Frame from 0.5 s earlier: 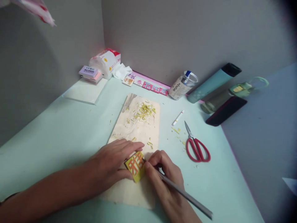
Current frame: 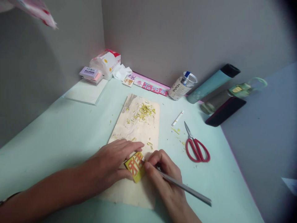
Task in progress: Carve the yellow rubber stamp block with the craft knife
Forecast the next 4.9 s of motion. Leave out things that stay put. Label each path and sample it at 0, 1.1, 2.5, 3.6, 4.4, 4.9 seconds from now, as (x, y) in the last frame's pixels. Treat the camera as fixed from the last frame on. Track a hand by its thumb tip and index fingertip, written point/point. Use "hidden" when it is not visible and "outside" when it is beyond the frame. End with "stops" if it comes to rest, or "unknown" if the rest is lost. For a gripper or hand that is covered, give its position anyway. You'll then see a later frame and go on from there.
silver craft knife: (178, 183) (171, 192) (150, 195) (151, 195) (182, 185) (178, 181)
right hand: (147, 162)/(151, 172) (147, 166)/(149, 175) (145, 171)/(141, 180) (143, 169)/(140, 174) (149, 161)/(151, 169) (147, 160)/(149, 168)

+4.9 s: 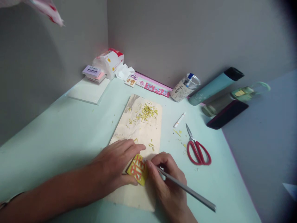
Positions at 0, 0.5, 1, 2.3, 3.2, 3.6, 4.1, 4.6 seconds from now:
silver craft knife: (182, 185) (180, 184) (180, 181) (180, 185) (180, 184) (181, 184) (183, 180) (171, 185)
right hand: (150, 162)/(152, 170) (150, 162)/(151, 170) (150, 161)/(151, 169) (150, 163)/(150, 170) (150, 162)/(151, 171) (149, 164)/(151, 174) (153, 161)/(153, 168) (154, 157)/(156, 146)

